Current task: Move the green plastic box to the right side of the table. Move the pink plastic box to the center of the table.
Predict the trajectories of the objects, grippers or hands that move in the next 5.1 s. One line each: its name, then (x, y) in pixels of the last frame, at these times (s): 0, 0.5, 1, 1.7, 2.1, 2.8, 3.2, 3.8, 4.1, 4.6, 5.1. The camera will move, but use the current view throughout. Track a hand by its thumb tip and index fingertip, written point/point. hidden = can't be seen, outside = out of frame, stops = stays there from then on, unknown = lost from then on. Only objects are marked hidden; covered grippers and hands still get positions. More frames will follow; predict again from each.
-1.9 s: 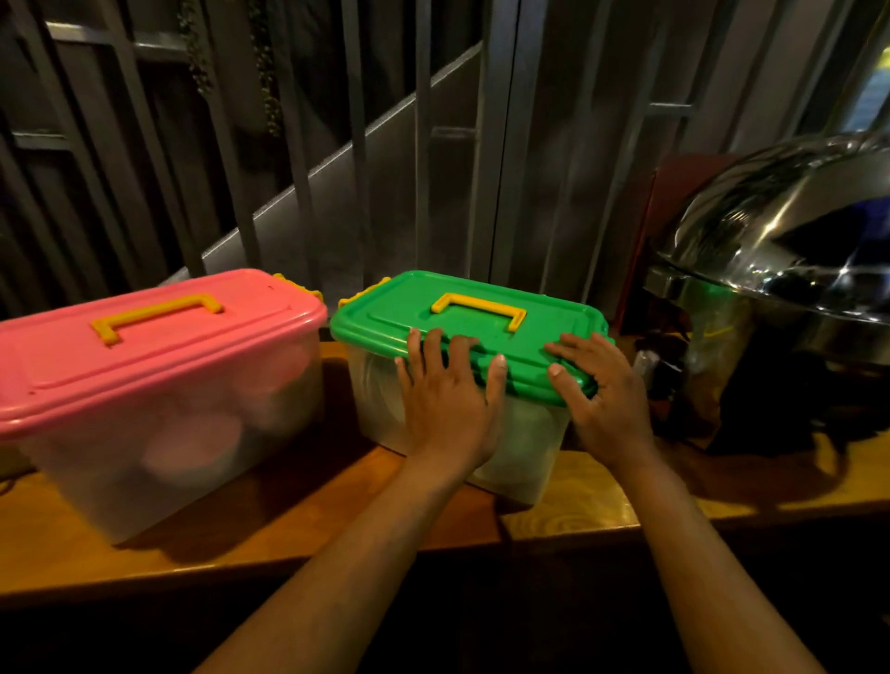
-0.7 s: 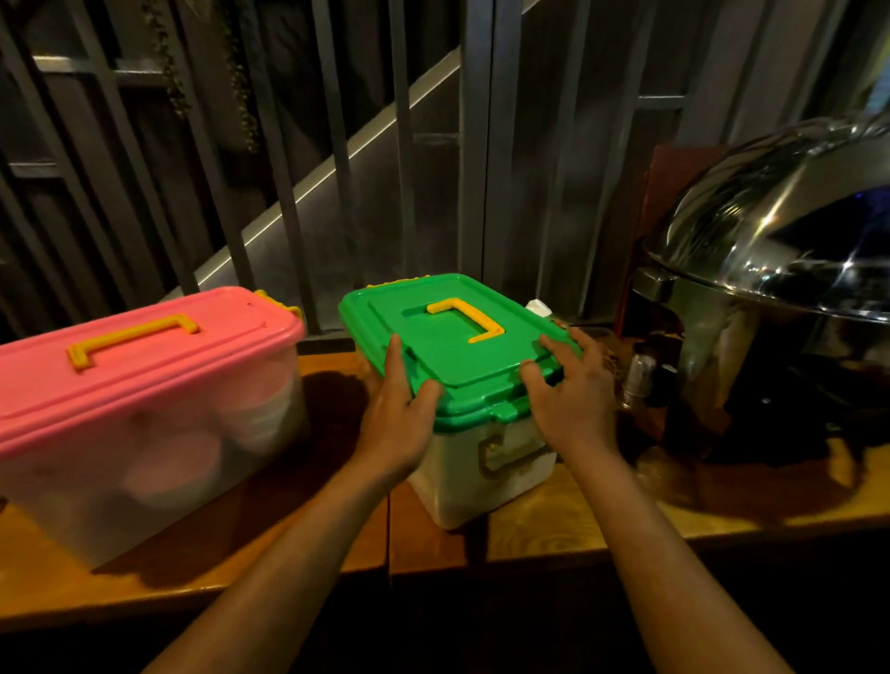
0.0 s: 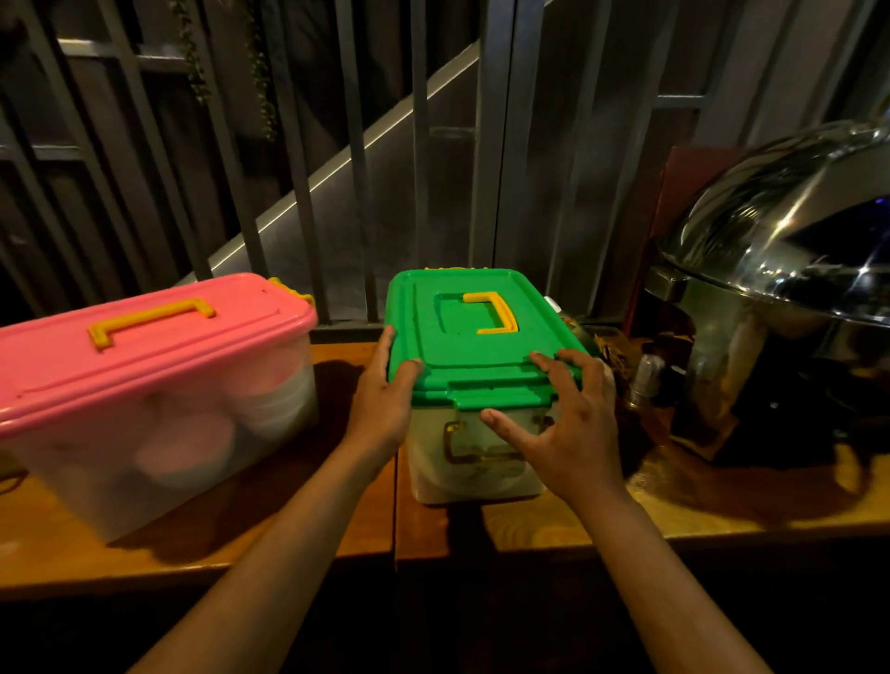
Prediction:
plastic box with green lid: (476, 372) (474, 373) (502, 372) stops
plastic box with pink lid: (160, 392) (160, 392) (160, 392) (160, 392) (183, 376) (195, 398) (221, 399) (315, 385) (336, 377) (344, 376) (367, 366)
left hand: (419, 364)/(394, 327) (410, 358)/(395, 335) (166, 443)/(172, 399) outside (17, 412)/(5, 333) outside outside (159, 372)/(150, 351) (195, 365)/(181, 344) (181, 367)/(175, 346) outside
right hand: (490, 408)/(537, 357) (503, 397)/(540, 356) (272, 410)/(292, 370) outside outside/(14, 381) (5, 457)/(56, 394) outside/(98, 381) (182, 415)/(270, 360) (227, 405)/(301, 357) (233, 402)/(304, 356) (59, 444)/(114, 386)

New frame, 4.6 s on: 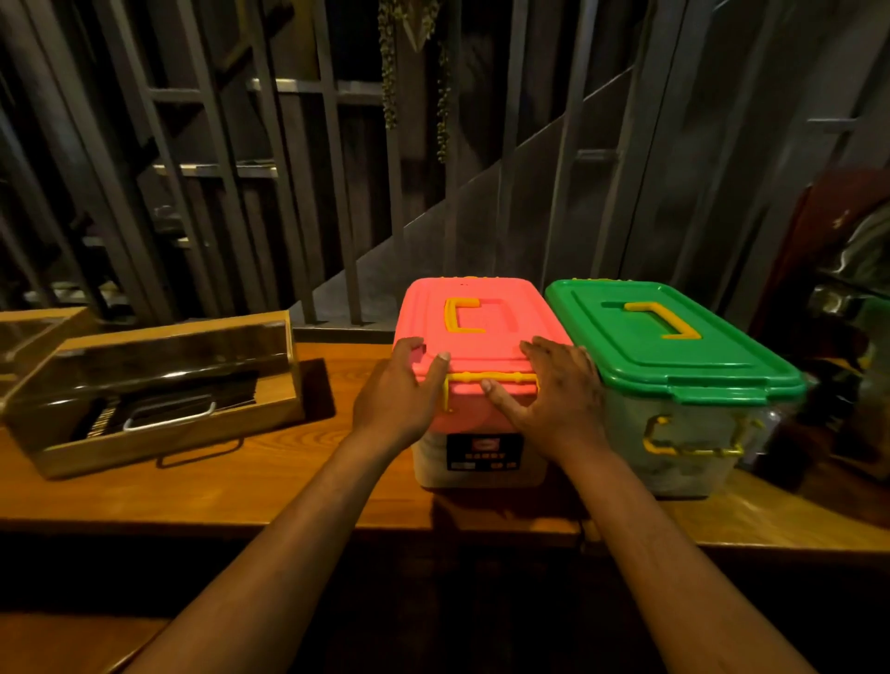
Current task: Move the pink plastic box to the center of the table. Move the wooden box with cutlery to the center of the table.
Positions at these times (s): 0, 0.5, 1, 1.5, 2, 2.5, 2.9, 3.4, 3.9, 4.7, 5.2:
plastic box with pink lid: (480, 375) (537, 373) stops
wooden box with black chopsticks: (160, 393) (160, 393) (160, 393) (160, 393) (180, 382) (163, 397) (193, 393) (291, 398) (338, 397) (350, 394) (362, 382)
left hand: (443, 349)/(419, 333) (334, 426)/(319, 377) (34, 463)/(18, 407) (22, 407)/(13, 370) (17, 392)/(27, 384) (18, 369)/(29, 371) (62, 388)/(83, 389) (179, 391)/(189, 391) (247, 393)/(246, 394) (241, 395)/(241, 394) outside
right hand: (488, 381)/(523, 348) (383, 403)/(404, 361) (102, 439)/(136, 393) (64, 402)/(90, 367) (57, 399)/(88, 379) (17, 426)/(82, 376) (77, 434)/(140, 378) (207, 442)/(261, 385) (285, 440)/(327, 382) (287, 432)/(330, 384) (11, 442)/(66, 410)

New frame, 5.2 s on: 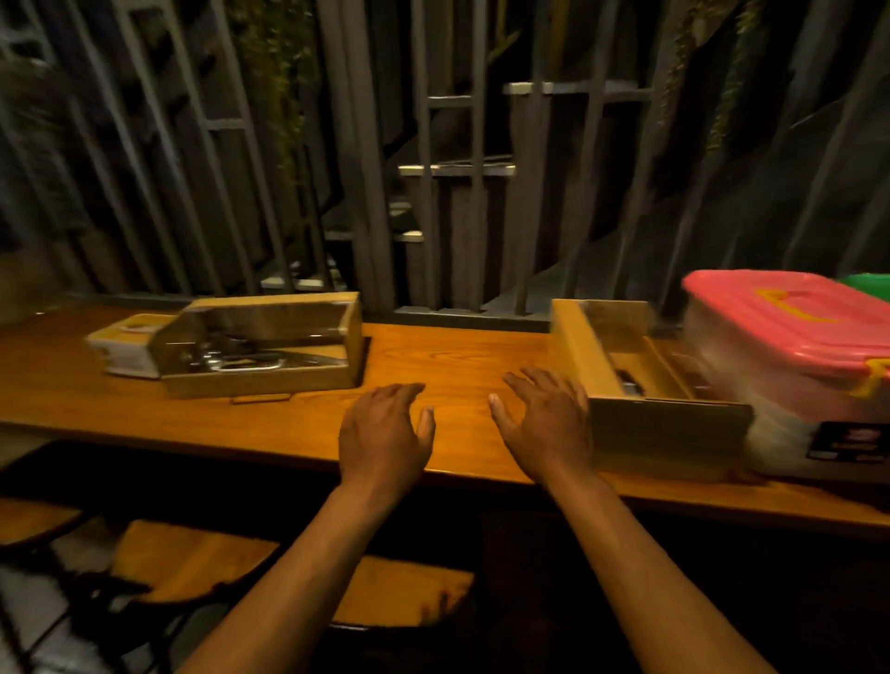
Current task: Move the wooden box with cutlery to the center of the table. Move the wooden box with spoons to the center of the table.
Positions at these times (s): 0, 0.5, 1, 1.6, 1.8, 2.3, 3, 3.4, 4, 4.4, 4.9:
wooden box with metal spoons: (261, 345) (261, 345) (261, 345) (276, 343) (256, 348) (270, 353) (310, 356) (384, 366) (463, 369) (478, 370) (481, 370)
left hand: (424, 407)/(413, 380) (176, 419)/(164, 387) (133, 369)/(120, 343) (145, 340)/(152, 329) (138, 355)/(154, 344) (174, 329)/(182, 331) (228, 340)/(231, 341) (320, 354)/(313, 354) (412, 357)/(401, 359) (425, 357)/(416, 357) (424, 361)/(418, 361)
right hand: (484, 397)/(494, 374) (251, 402)/(270, 380) (195, 350)/(211, 332) (193, 333)/(218, 327) (171, 335)/(212, 331) (172, 358)/(215, 333) (249, 374)/(284, 339) (352, 391)/(379, 350) (447, 399)/(471, 353) (464, 400)/(488, 354) (465, 384)/(489, 355)

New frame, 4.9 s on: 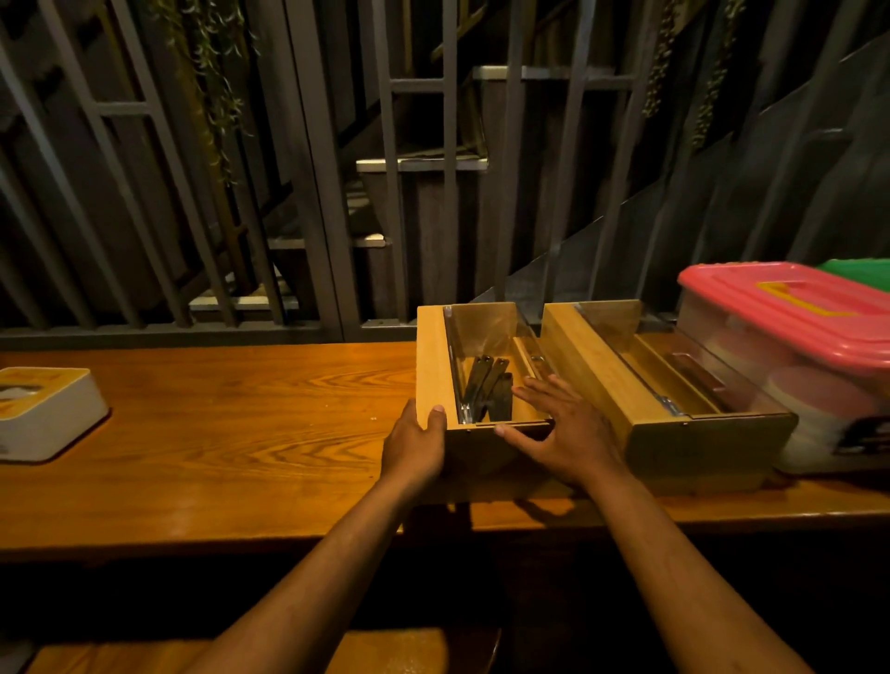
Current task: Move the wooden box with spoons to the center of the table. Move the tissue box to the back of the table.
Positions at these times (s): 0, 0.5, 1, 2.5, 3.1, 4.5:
wooden box with metal spoons: (484, 392) (501, 400) stops
white tissue box with yellow top: (44, 413) (44, 413) (44, 413) (320, 420) (362, 400) (358, 333)
left hand: (437, 400)/(423, 396) (277, 421)/(269, 396) outside (242, 434)/(238, 397) (309, 414)/(309, 380) (349, 344)/(351, 319)
right hand: (499, 427)/(514, 384) (352, 402)/(363, 377) (45, 441)/(71, 410) (290, 449)/(302, 412) (362, 412)/(369, 377) (374, 336)/(376, 314)

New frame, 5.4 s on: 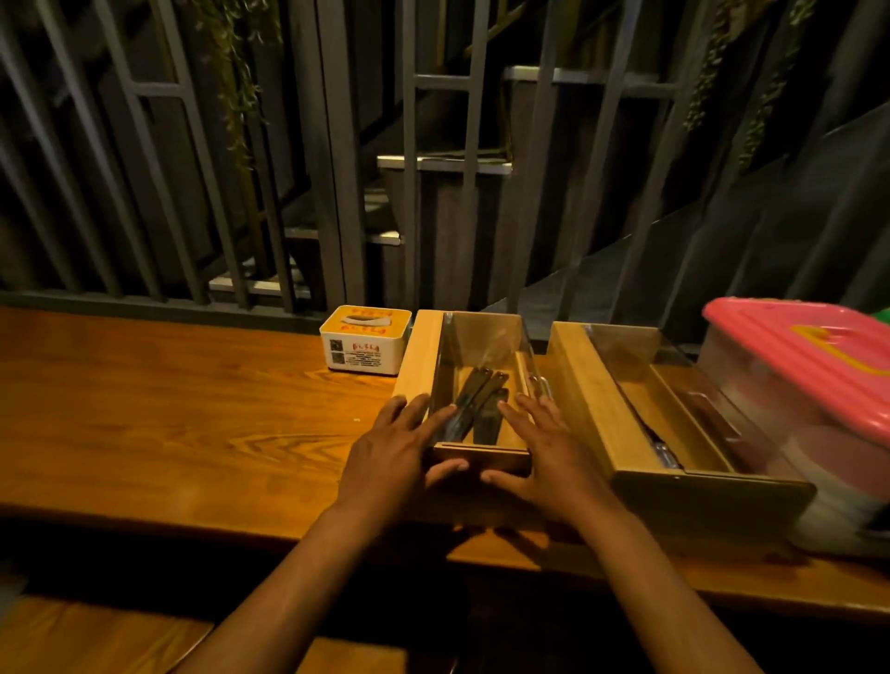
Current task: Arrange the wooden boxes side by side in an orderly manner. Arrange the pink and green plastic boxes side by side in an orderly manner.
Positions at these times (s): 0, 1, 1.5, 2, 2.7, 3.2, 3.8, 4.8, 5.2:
plastic box with pink lid: (809, 410) (809, 410) (809, 410) (809, 410) (809, 410) (809, 410) (809, 410) (767, 402) (764, 381)
wooden box with black chopsticks: (665, 428) (665, 428) (665, 428) (626, 422) (614, 386) (624, 385) (642, 395) stops
wooden box with metal spoons: (473, 406) (466, 373) (454, 375) stops
left hand: (466, 459)/(453, 400) (458, 407)/(446, 364) (547, 436)/(540, 400) (701, 487)/(672, 427) (653, 427)/(624, 384) (644, 423)/(624, 377) (835, 417)/(819, 377) outside outside/(869, 358)
right hand: (483, 468)/(499, 393) (487, 431)/(491, 359) (600, 421)/(611, 363) (722, 502)/(712, 424) (665, 440)/(665, 380) (660, 434)/(661, 375) (872, 375)/(859, 342) outside outside

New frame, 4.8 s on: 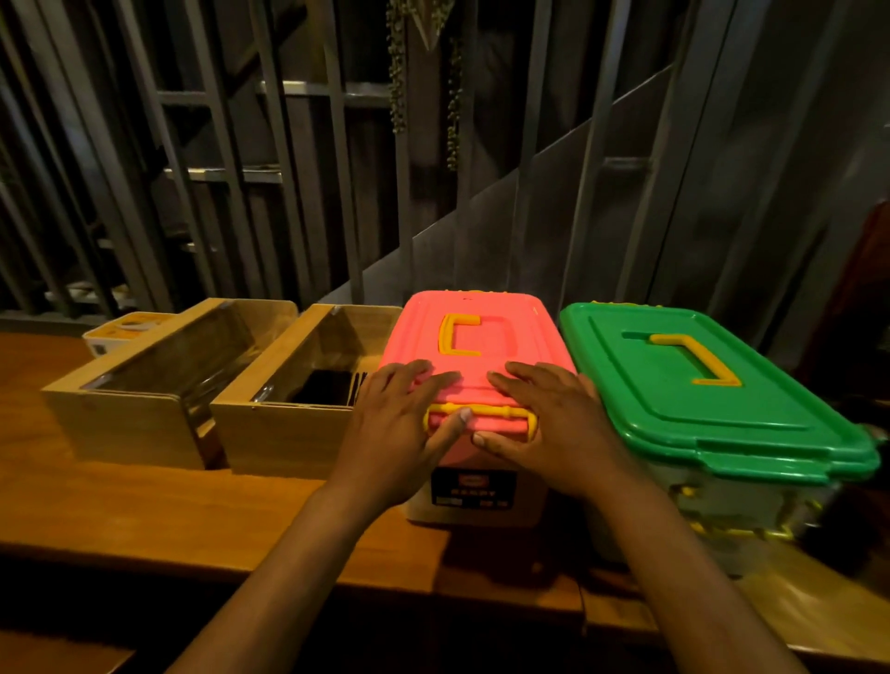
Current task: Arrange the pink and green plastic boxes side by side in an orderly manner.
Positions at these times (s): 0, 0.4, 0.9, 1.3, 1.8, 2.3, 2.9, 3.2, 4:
plastic box with green lid: (702, 414) (702, 414) (702, 414) (702, 414) (702, 414) (682, 422) (653, 388) (646, 377) (643, 374)
plastic box with pink lid: (477, 396) (473, 374) stops
left hand: (464, 409)/(453, 372) (458, 376)/(450, 347) (458, 366)/(451, 339) (461, 381)/(460, 353) (677, 442)/(660, 406) (765, 446)/(701, 405) (711, 392)/(665, 365) (691, 377)/(657, 354) (688, 374)/(654, 350)
right hand: (481, 434)/(489, 370) (470, 399)/(484, 346) (469, 387)/(484, 337) (500, 381)/(515, 336) (711, 449)/(715, 403) (809, 485)/(765, 403) (748, 419)/(722, 364) (736, 405)/(711, 353) (719, 400)/(709, 349)

